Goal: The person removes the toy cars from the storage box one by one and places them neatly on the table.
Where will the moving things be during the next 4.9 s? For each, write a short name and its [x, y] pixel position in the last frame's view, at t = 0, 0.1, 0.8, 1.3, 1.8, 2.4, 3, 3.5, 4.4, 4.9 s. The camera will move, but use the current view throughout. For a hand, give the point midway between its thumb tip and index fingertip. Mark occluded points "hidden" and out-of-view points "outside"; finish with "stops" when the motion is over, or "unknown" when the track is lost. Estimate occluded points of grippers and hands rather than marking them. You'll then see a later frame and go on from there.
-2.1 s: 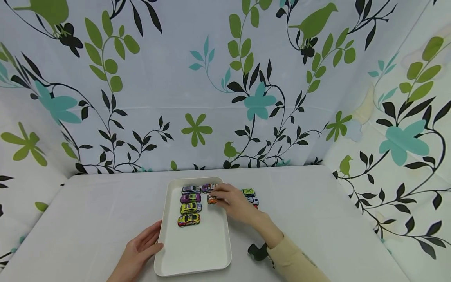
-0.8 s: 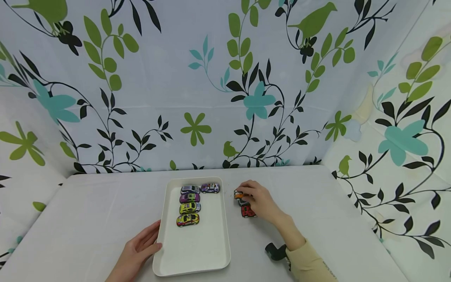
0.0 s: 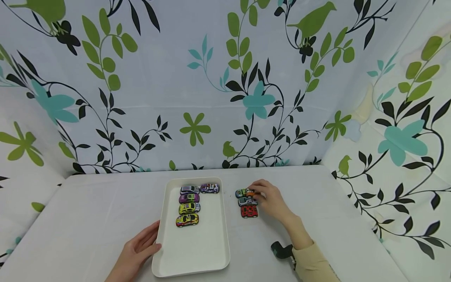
right hand: [248, 192] [249, 191] [256, 190] [257, 191] [257, 191] [257, 187] [247, 186] [235, 188] [210, 193] [206, 190]

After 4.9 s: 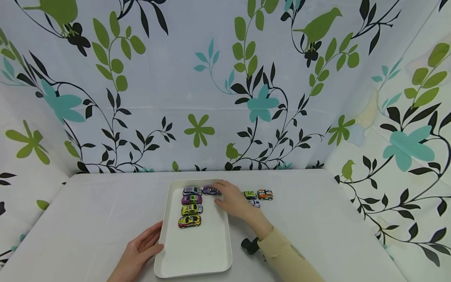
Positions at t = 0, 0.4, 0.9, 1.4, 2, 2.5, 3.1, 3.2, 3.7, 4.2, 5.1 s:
purple and white toy car: [212, 190] [212, 190] [212, 193] [211, 194] [218, 193] [236, 195] [252, 197] [255, 197] [264, 199] [268, 201] [267, 201]
right hand: [209, 192] [209, 189] [209, 191] [208, 192] [215, 193] [233, 196] [250, 198] [252, 198] [260, 199] [264, 200] [266, 200]

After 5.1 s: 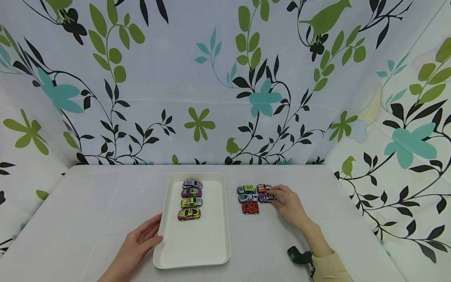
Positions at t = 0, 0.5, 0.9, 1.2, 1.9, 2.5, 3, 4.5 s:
right hand: [266, 196] [265, 197] [264, 194] [260, 192] [236, 193] [202, 201] [189, 209] [194, 213]

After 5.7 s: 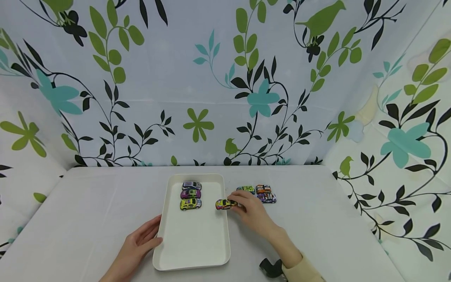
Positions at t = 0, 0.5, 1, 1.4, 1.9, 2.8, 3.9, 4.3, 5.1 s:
yellow toy car with red trim: [227, 204] [239, 203] [252, 204] [263, 203] [268, 205] stops
right hand: [226, 203] [238, 203] [251, 203] [262, 203] [267, 205] [268, 207] [264, 200] [254, 198] [222, 187]

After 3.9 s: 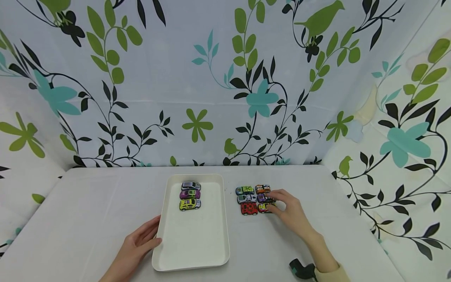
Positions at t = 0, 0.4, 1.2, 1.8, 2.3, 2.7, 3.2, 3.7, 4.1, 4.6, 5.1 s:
lime yellow and silver toy car: [190, 204] [190, 204] [190, 204] [190, 204] [190, 204] [189, 205] [191, 206] [193, 204] [202, 202] [215, 200] [227, 198]
right hand: [263, 201] [253, 198] [222, 188] [190, 188] [185, 200] [186, 204] [188, 206] [192, 205] [200, 201] [212, 198] [224, 198]

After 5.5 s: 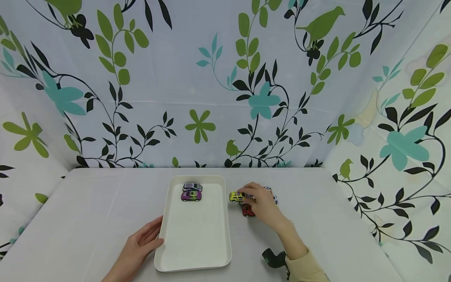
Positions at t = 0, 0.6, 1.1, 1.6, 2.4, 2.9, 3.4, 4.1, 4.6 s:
lime yellow and silver toy car: [240, 197] [257, 193] [269, 189] [279, 188] stops
right hand: [237, 196] [255, 192] [269, 188] [278, 188] [279, 190] [278, 189] [277, 189] [265, 186] [242, 184]

